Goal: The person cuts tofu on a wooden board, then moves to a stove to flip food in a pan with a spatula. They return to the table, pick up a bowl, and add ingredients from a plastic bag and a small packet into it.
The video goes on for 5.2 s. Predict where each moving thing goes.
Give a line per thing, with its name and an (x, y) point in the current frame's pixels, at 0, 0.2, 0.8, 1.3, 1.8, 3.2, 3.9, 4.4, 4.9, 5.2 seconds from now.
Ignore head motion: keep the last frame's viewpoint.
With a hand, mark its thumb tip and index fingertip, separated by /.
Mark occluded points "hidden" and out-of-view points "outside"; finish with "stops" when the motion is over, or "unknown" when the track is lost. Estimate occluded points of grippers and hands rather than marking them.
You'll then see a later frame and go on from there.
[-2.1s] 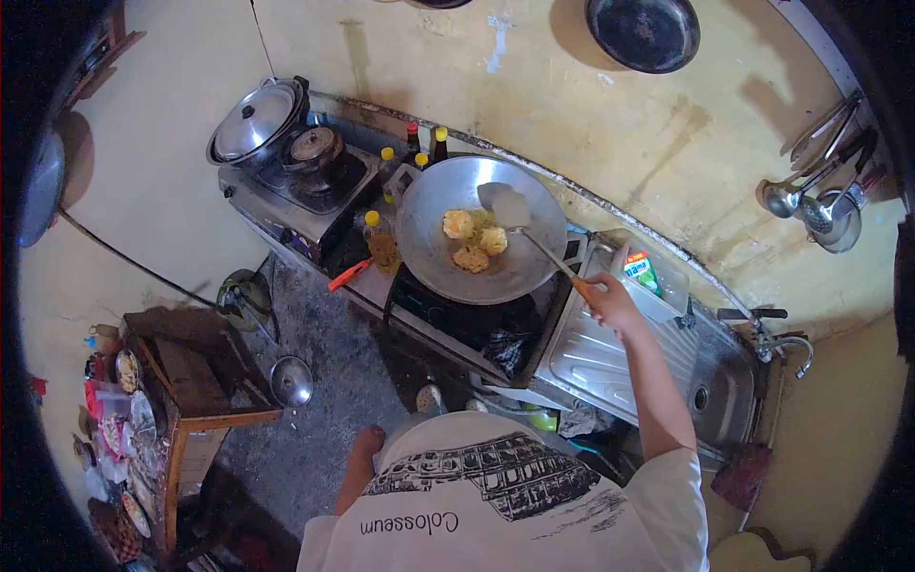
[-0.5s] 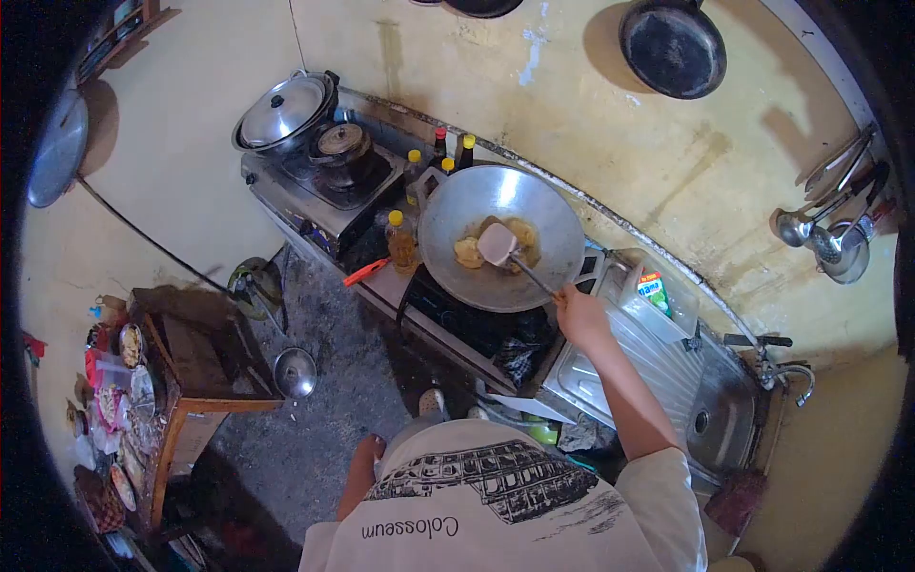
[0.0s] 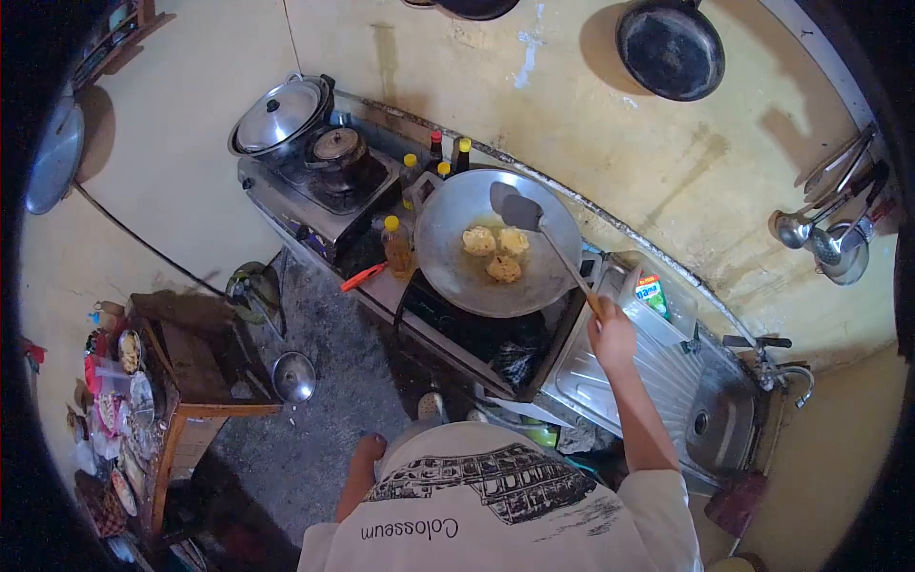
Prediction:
metal spatula with wooden handle: (556, 253) (583, 276) (583, 341) (577, 331) (590, 334) hidden hidden hidden hidden hidden
handful of cut tofu strips: hidden hidden hidden hidden hidden (133, 463) (133, 463) (130, 461) (129, 464) (94, 419)
left hand: (383, 440)/(380, 441) (382, 439)/(379, 440) (393, 433)/(391, 429) (380, 440)/(378, 437) (281, 435)/(280, 431) (175, 507)/(180, 502) (132, 474)/(122, 470) (132, 465)/(124, 456) (128, 469)/(124, 461) (96, 428)/(91, 421)
right hand: (596, 316)/(602, 299) (625, 352)/(634, 333) (623, 389)/(630, 377) (612, 408)/(634, 402) (450, 549)/(459, 548) (213, 476)/(221, 475) (152, 419)/(153, 415) (146, 421)/(149, 419) (152, 419)/(153, 419) (153, 419)/(154, 420)

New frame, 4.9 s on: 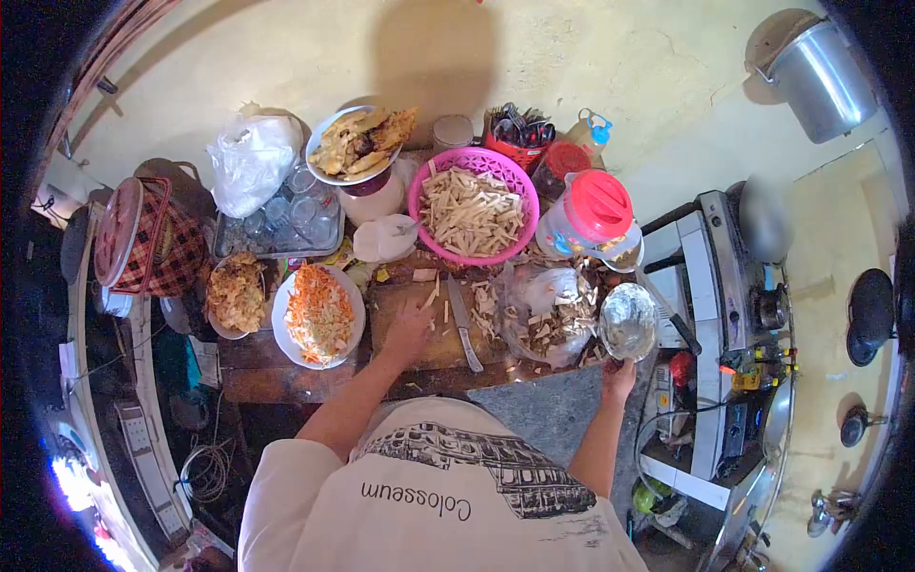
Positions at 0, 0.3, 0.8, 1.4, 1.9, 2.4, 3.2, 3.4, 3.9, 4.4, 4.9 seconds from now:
metal mixing bowl with batter: (628, 322) (628, 321) (635, 327) (649, 347) (644, 354) (615, 339) (601, 353) (591, 353) (567, 357) (483, 351) (416, 333)
handful of cut tofu strips: (416, 310) (465, 215) hidden hidden hidden hidden hidden hidden hidden hidden hidden
left hand: (430, 327)/(433, 311) (476, 240)/(478, 222) (444, 311)/(446, 286) (447, 315)/(442, 298) (450, 289)/(446, 266) (428, 333)/(428, 324) (435, 325)/(435, 319) (461, 246)/(455, 236) (436, 321)/(430, 312) (454, 269)/(452, 253) (346, 335)/(345, 324)
right hand: (629, 354)/(622, 352) (628, 355)/(622, 353) (635, 361)/(629, 356) (654, 387)/(649, 382) (655, 397)/(651, 386) (639, 381)/(637, 366) (627, 392)/(624, 384) (621, 391)/(617, 382) (601, 391)/(596, 380) (530, 376)/(525, 360) (464, 343)/(461, 329)

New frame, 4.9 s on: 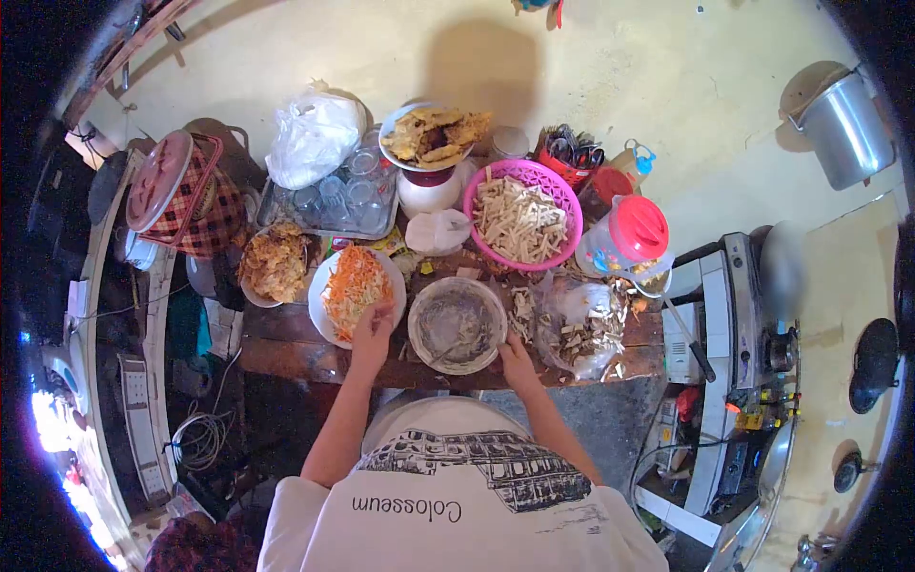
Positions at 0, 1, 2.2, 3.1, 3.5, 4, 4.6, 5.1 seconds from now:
metal flour spoon: (459, 226) (454, 229) (457, 234) (478, 233) (468, 288) (464, 263) (444, 224) (446, 225)
left hand: (388, 318)/(389, 307) (403, 268)/(401, 259) (418, 255)/(411, 238) (403, 243)/(393, 227) (369, 278)/(360, 263) (385, 281)/(376, 267) (426, 258)/(409, 240) (428, 252)/(414, 238)
right hand: (500, 342)/(498, 329) (455, 231)/(468, 232) (466, 234)/(469, 238) (495, 231)/(493, 231) (509, 309)/(510, 301) (494, 296)/(495, 288) (457, 241)/(454, 234) (453, 243)/(458, 245)

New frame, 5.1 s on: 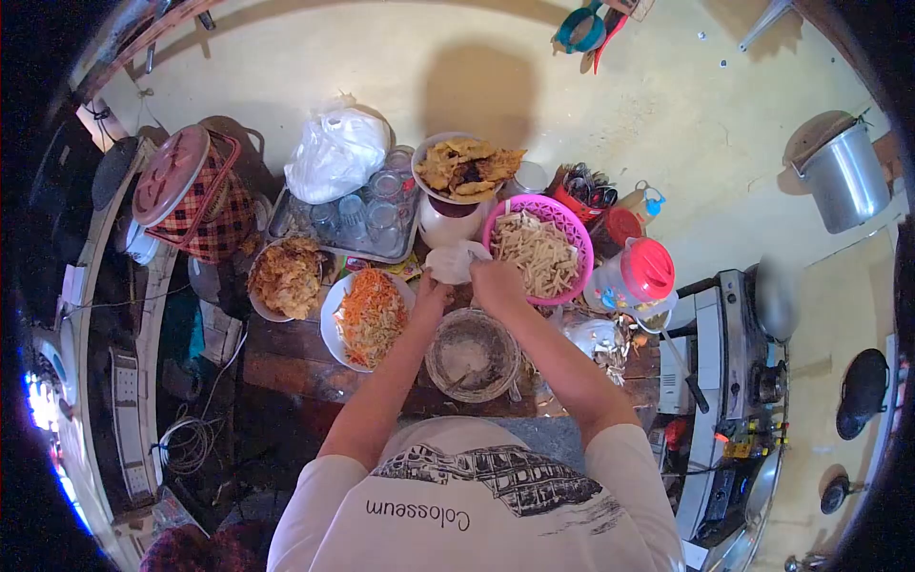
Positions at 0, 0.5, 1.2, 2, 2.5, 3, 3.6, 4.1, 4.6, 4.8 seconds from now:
metal flour spoon: (472, 257) (479, 268) (495, 271) (501, 349) (472, 260) (466, 253) (480, 268) (485, 270) (504, 276) (509, 284)
left hand: (449, 282)/(433, 265) (449, 285)/(441, 266) (444, 266)/(436, 262) (402, 304)/(400, 295) (426, 282)/(421, 271) (433, 262)/(432, 255) (433, 262)/(439, 259) (424, 268)/(423, 263) (399, 284)/(406, 273) (390, 293)/(396, 282)
right hand: (476, 275)/(481, 278) (485, 270)/(486, 270) (513, 272)/(509, 275) (523, 372)/(522, 365) (500, 280)/(500, 274) (478, 270)/(482, 271) (490, 269)/(490, 269) (503, 276)/(502, 278) (528, 277)/(525, 280) (540, 293)/(536, 293)

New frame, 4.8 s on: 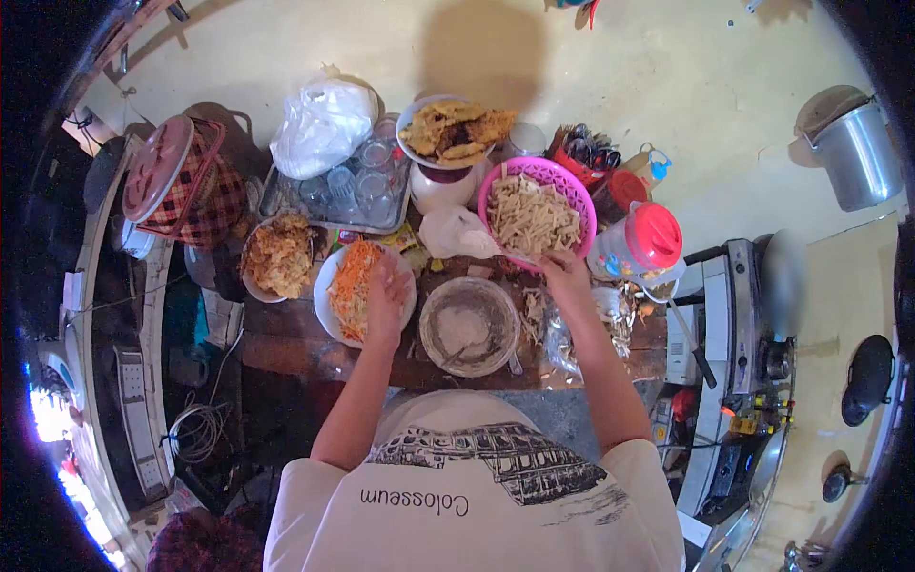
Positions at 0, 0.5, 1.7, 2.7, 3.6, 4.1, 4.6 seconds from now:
metal flour spoon: (505, 252) (493, 325) (473, 233) (505, 248) (501, 251) (487, 263) (487, 263)
left hand: (379, 266)/(387, 254) (392, 280)/(395, 268) (394, 298)/(393, 282) (404, 292)/(404, 277) (385, 298)/(383, 284) (392, 247)/(385, 239) (396, 240)/(394, 236)
right hand: (538, 261)/(534, 261) (513, 344)/(512, 336) (475, 237)/(480, 238) (528, 248)/(528, 252) (530, 283)/(532, 277) (511, 269)/(520, 249) (592, 330)/(593, 316)

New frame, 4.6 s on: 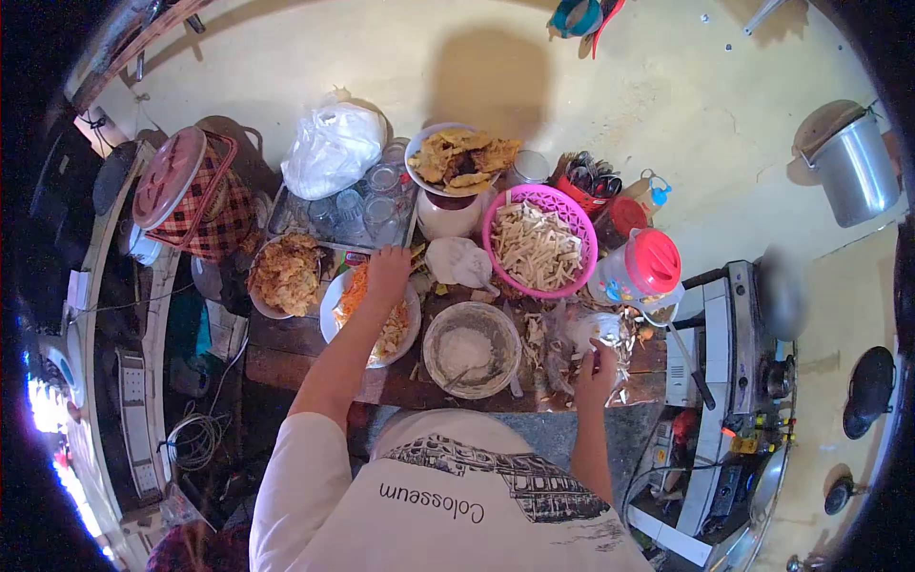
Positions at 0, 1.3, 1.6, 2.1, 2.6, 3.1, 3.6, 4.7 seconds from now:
yellow seasoning packet: (415, 255) (480, 338) (480, 331) (529, 317) (512, 317) stops
yellow and red seasoning packet: hidden (412, 265) (412, 265) (418, 264) (403, 251) (495, 321) (490, 356) (537, 340)
left hand: (402, 264)/(400, 260) (461, 344)/(460, 333) (462, 343)/(459, 333) (417, 272)/(412, 257) (384, 258)/(381, 259) (465, 340)/(458, 322) (478, 359)/(480, 348) (365, 294)/(339, 275)
right hand: (591, 354)/(593, 341) (500, 344)/(500, 333) (497, 340)/(502, 328) (545, 329)/(542, 327) (560, 349)/(560, 339) (504, 340)/(505, 332) (512, 355)/(514, 340) (545, 349)/(534, 349)

